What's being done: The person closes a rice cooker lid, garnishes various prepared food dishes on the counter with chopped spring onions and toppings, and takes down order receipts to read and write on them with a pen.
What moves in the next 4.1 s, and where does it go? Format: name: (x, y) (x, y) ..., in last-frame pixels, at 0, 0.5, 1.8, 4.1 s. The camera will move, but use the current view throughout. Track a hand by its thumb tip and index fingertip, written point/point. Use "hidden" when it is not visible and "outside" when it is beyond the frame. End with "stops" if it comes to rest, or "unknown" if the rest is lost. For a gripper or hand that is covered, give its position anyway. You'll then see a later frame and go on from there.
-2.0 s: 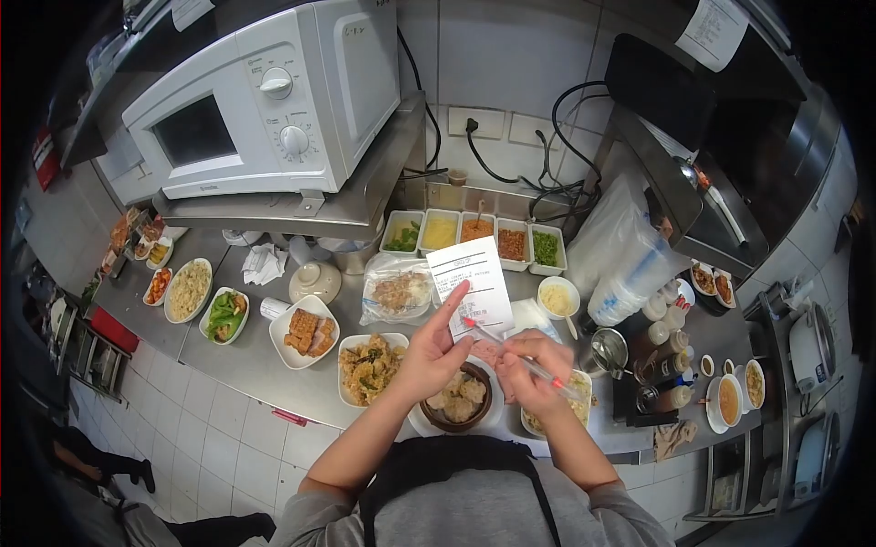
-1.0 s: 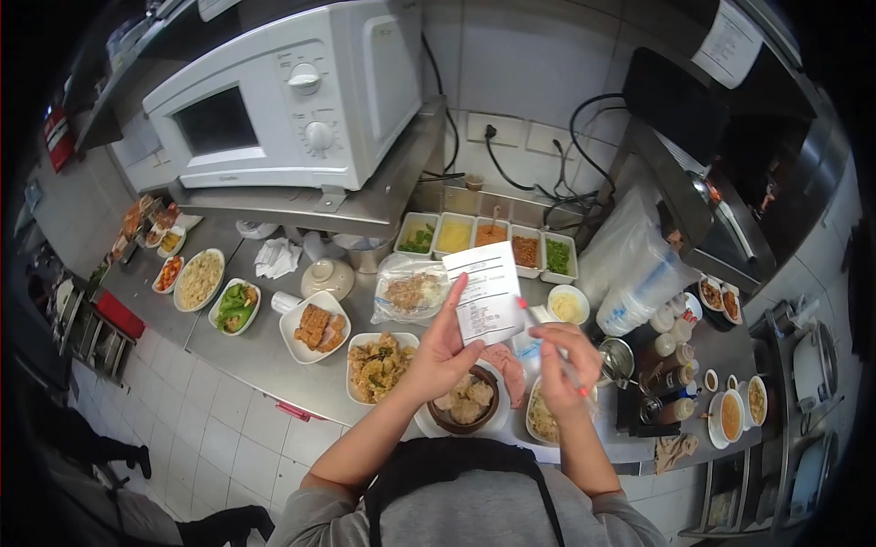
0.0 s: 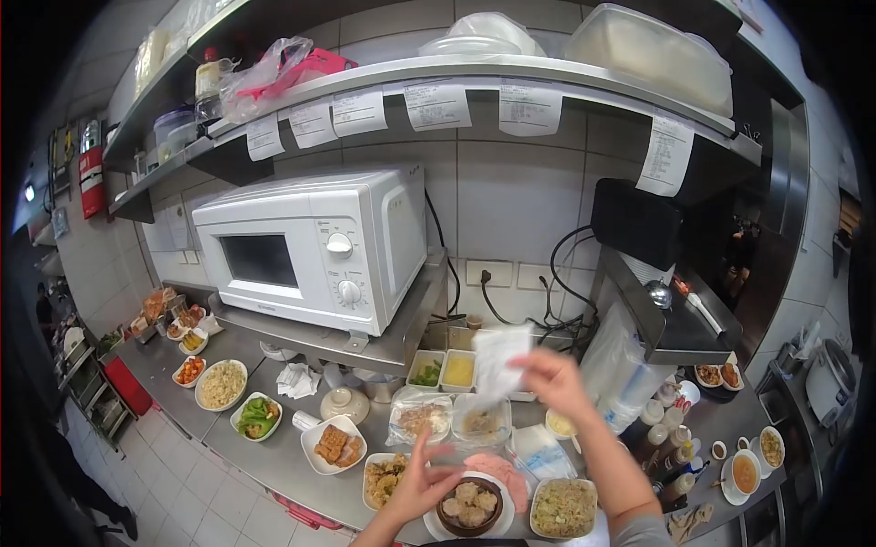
long white order receipt: (501, 361) (603, 133) (624, 145) (624, 145)
white plate with bamboo steamer of dumplings: (469, 506) (469, 507) (449, 532) hidden
left hand: (454, 480)/(433, 439) (435, 529)/(432, 534) outside unknown
right hand: (527, 379)/(514, 363) (627, 159)/(609, 131) (471, 471)/(461, 465) unknown

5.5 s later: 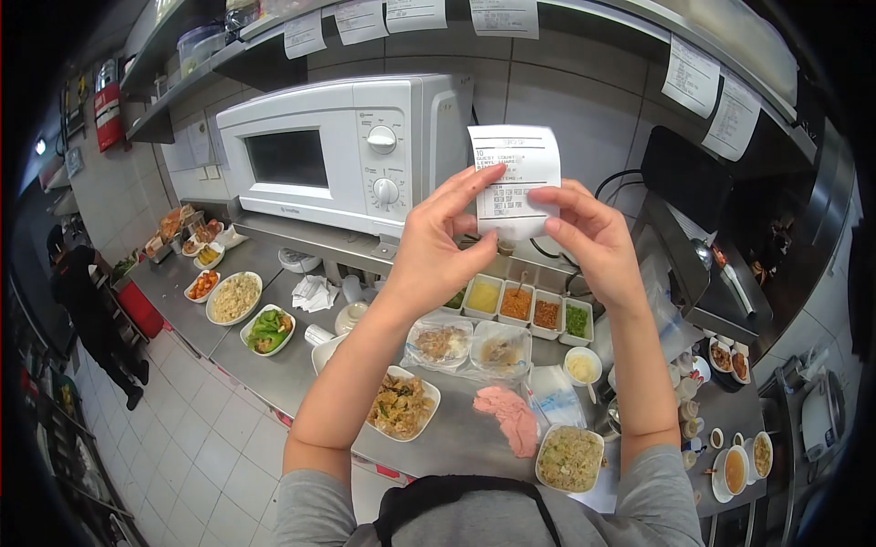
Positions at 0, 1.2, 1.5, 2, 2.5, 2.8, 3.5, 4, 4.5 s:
clear pen with red tip: hidden (568, 368) (542, 403) (541, 420) (574, 424) (570, 413) (552, 400) (551, 401) (541, 415)
short white order receipt: (516, 178) (476, 383) (483, 368) (455, 363) (467, 355) (468, 359) (495, 364) stops
left hand: (495, 236)/(505, 172) (469, 400)/(463, 357) (481, 387)/(475, 349) (480, 395)/(468, 354) (504, 398)/(495, 353) (491, 397)/(483, 350) (497, 393)/(487, 344) (498, 390)/(486, 341) (496, 391)/(493, 349)
right hand: (550, 227)/(531, 202) (566, 370)/(561, 370) (521, 406)/(514, 389) (507, 410)/(508, 396) (537, 416)/(537, 397) (534, 408)/(533, 386) (530, 401)/(531, 387) (528, 397)/(530, 386) (518, 410)/(517, 399)

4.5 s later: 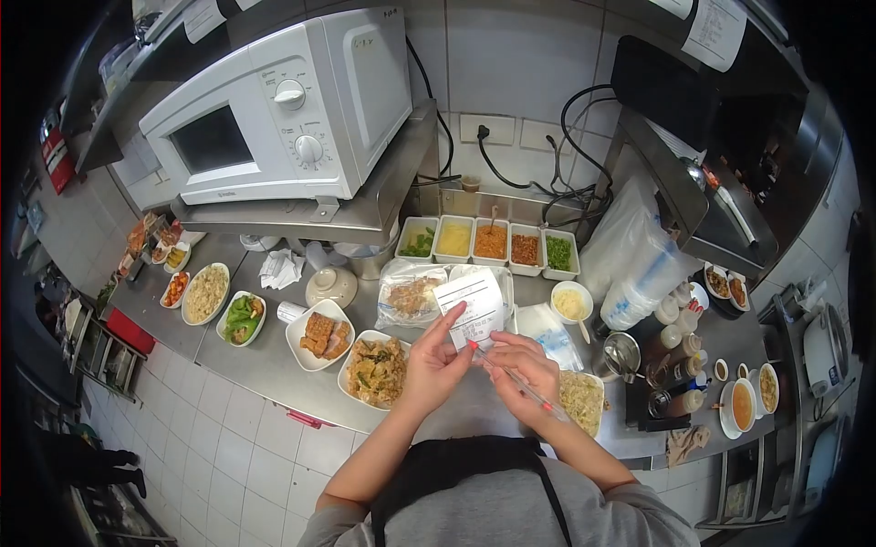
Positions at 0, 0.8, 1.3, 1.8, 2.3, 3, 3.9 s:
clear pen with red tip: (519, 383) (468, 406) (449, 413) stops
short white order receipt: (471, 309) (465, 288) outside outside outside outside outside
left hand: (471, 350)/(461, 303) (461, 323)/(455, 278) (472, 15)/outside outside outside outside outside
right hand: (498, 370)/(494, 359) (516, 357)/(515, 347) (481, 398)/(480, 356) (513, 386)/(497, 363) (619, 391)/(624, 371) (606, 391)/(604, 380) (600, 415)/(592, 414)

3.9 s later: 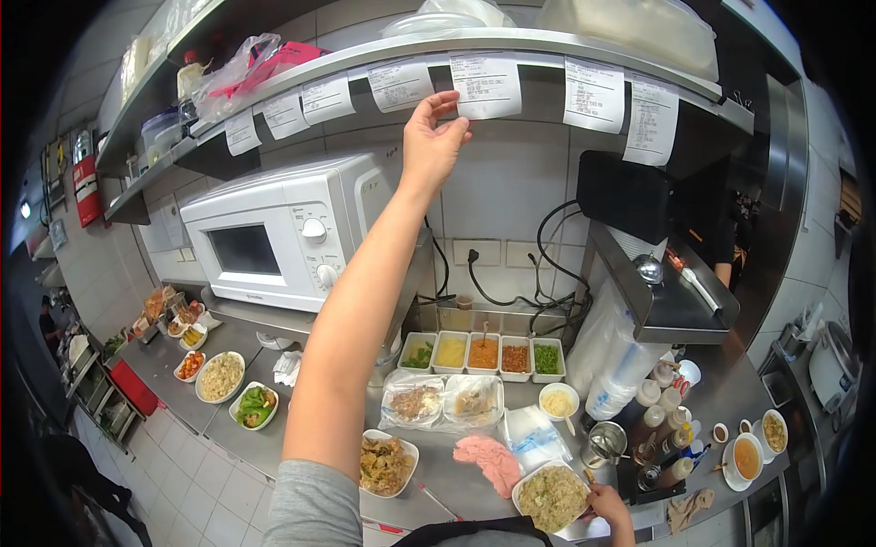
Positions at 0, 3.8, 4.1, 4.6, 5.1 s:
white square bowl of sweet and sour meat: (190, 365) (273, 428) (460, 488) (478, 484) (478, 484)
metal tongs: (604, 446) (604, 446) (603, 443) (524, 460) (502, 470)
left hand: (467, 121)/(456, 93) (259, 453)/(268, 452) (414, 489)/(420, 493) (438, 487)/(442, 485) (398, 504)/(410, 499)
right hand: (590, 496)/(583, 497) (614, 454)/(622, 450) (610, 455)/(617, 450) (537, 471)/(548, 467) (513, 482)/(521, 479)

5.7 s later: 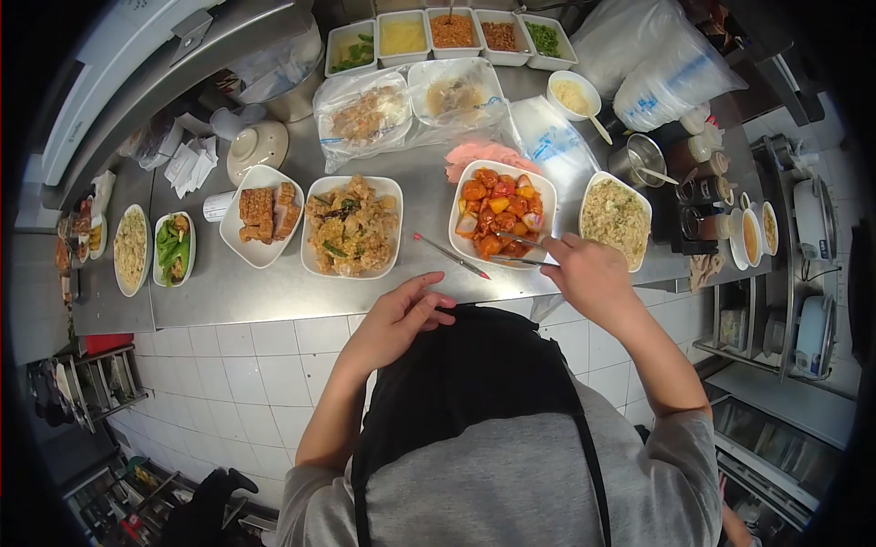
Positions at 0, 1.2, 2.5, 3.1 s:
pink cloth: (485, 156) (485, 156) (502, 172) (499, 170)
white square bowl of sweet and sour meat: (502, 213) (502, 213) (472, 263) (467, 259)
metal tongs: (526, 249) (660, 166) (648, 166) (648, 166)
right hand: (552, 270)/(554, 247) (666, 179)/(675, 178) (528, 171)/(525, 169) (509, 176)/(506, 169)

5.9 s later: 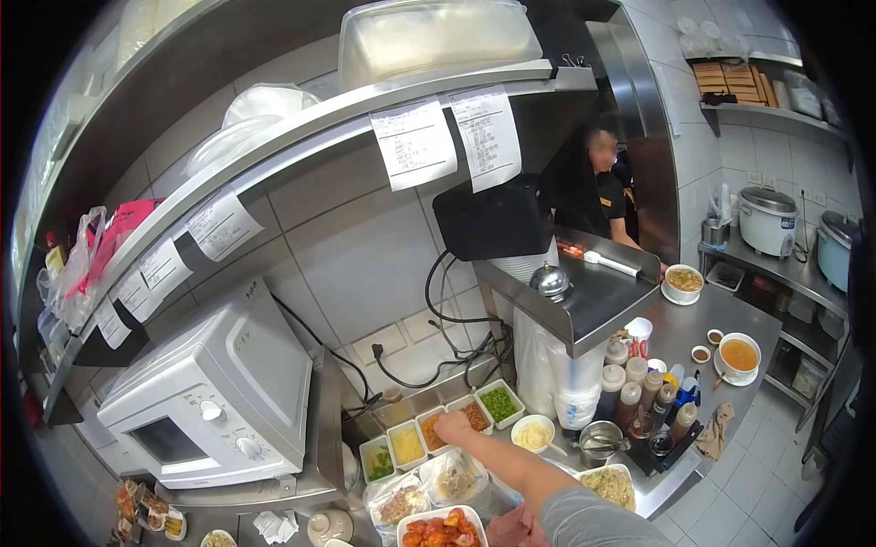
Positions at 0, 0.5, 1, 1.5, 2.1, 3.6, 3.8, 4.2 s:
white square bowl of sweet and sour meat: hidden hidden (430, 521) (428, 485) (419, 460) (414, 532) outside outside

